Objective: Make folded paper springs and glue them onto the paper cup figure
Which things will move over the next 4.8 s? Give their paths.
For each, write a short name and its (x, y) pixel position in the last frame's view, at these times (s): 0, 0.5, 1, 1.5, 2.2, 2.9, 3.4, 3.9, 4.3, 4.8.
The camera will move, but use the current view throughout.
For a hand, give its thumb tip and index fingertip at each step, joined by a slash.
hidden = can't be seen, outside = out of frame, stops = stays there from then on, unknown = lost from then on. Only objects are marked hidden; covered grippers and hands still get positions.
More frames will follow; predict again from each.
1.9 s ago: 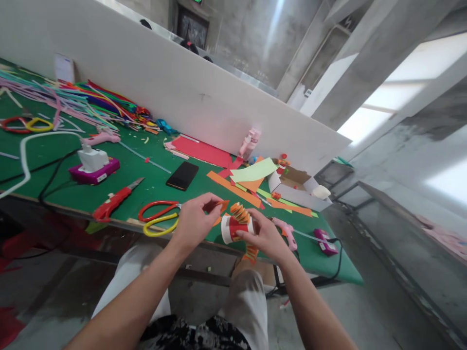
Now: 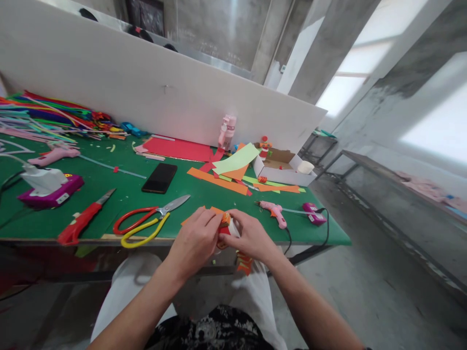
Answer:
paper cup figure with springs: (228, 229) (229, 231) (227, 239) (230, 222) (236, 192) (237, 197) (237, 197) (237, 197) (236, 195) (244, 174)
small orange paper piece: hidden hidden (217, 207) (219, 197) (217, 190) stops
left hand: (219, 224)/(223, 223) (216, 228)/(221, 233) (193, 212)/(205, 207) (189, 204)/(197, 197) (190, 211)/(197, 206) (152, 290)/(159, 273) (164, 322)/(175, 303) (179, 269)/(190, 252) (202, 197)/(209, 194) (220, 199)/(225, 202)
right hand: (221, 235)/(221, 222) (225, 236)/(221, 222) (224, 231)/(225, 223) (228, 217)/(232, 205) (231, 194)/(231, 179) (282, 239)/(273, 237) (245, 278)/(241, 277) (245, 198)/(251, 186) (232, 193)/(238, 185) (245, 168)/(248, 170)

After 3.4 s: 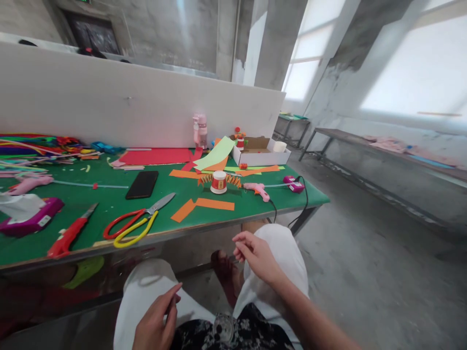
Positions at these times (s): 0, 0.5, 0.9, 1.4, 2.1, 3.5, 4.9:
paper cup figure with springs: (219, 182) (219, 182) (218, 181) (219, 158) (224, 162) (208, 183) (208, 183)
short orange paper strip: (215, 204) (215, 204) (215, 204) (215, 204) (215, 204) (208, 195) (204, 179)
short orange paper strip: (183, 210) (183, 210) (183, 210) (183, 210) hidden (189, 203) (179, 193)
left hand: (174, 302)/(181, 286) (173, 246)/(182, 233) (184, 185)/(191, 183) (204, 188)/(210, 190) (211, 196)/(216, 198) (183, 216)/(183, 220) (174, 200)/(173, 202)
right hand: (237, 242)/(233, 244) (226, 181)/(230, 170) (215, 181)/(219, 173) (218, 152)/(223, 155) (222, 159)/(225, 159) (216, 206)/(219, 201) (209, 206)/(212, 203)

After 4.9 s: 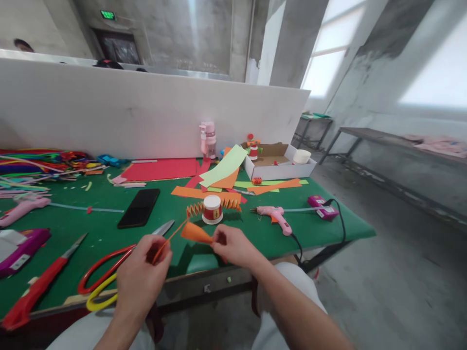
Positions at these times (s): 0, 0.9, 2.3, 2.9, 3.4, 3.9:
short orange paper strip: (198, 234) (189, 244) (194, 162) stops
short orange paper strip: (167, 242) (179, 248) (190, 165) stops
long orange paper strip: (204, 194) (204, 194) (204, 194) (209, 195) (202, 188) (170, 178)
left hand: (164, 244)/(164, 246) (175, 257)/(174, 241) (186, 165)/(182, 171) (193, 194)/(192, 190) (190, 183)/(188, 184) (157, 178)/(153, 181)
right hand: (211, 247)/(215, 244) (185, 245)/(174, 255) (180, 280)/(173, 287) (188, 263)/(185, 267) (197, 247)/(194, 252) (208, 231)/(210, 230)

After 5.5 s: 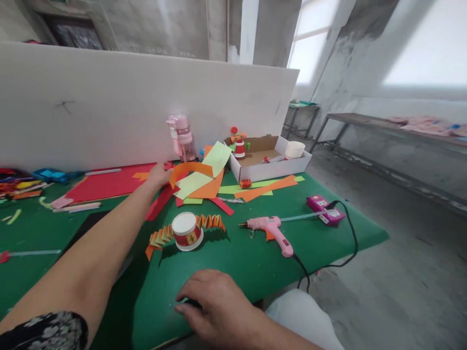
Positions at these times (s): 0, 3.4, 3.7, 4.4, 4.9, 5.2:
paper cup figure with springs: (187, 231) (190, 203) (180, 210) stops
wide light green paper sheet: (207, 169) hidden outside (182, 271) (182, 284) (182, 284)
scissors with red and yellow handles: (69, 324) (69, 324) (69, 324) (69, 324) (57, 339) outside
right hand: (177, 313)/(175, 307) (186, 226)/(187, 219) (205, 215)/(199, 206) outside/(144, 319) outside/(140, 331) outside/(139, 336)

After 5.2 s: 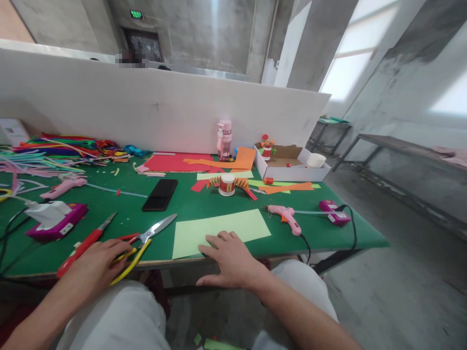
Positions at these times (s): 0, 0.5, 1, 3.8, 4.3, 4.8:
wide light green paper sheet: (220, 231) (220, 231) (220, 231) (220, 231) (219, 233) (214, 238)
scissors with red and yellow handles: (139, 244) (131, 237) stops
left hand: (125, 255)/(133, 256) (166, 213)/(170, 210) (210, 193)/(205, 195) unknown
right hand: (195, 289)/(198, 249) (186, 279)/(197, 248) (219, 185)/(213, 177) (244, 215)/(246, 220) (224, 276)/(219, 236) (239, 249)/(233, 245)

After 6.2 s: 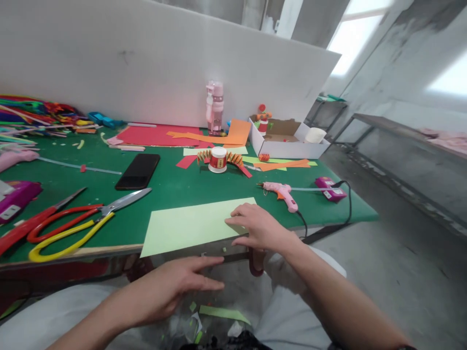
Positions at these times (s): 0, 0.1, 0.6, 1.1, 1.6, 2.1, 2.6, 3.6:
left hand: (198, 288)/(216, 293) (195, 282)/(218, 283) (211, 274)/(194, 290) (196, 245)/(204, 225) (175, 250)/(183, 236) (205, 218)/(207, 222) (205, 290)/(212, 288) (163, 209)/(209, 228)
right hand: (231, 247)/(226, 225) (231, 248)/(226, 225) (228, 247)/(228, 226) (224, 243)/(222, 228) (234, 234)/(233, 226) (215, 233)/(216, 220) (222, 227)/(217, 220) (217, 226)/(223, 228)

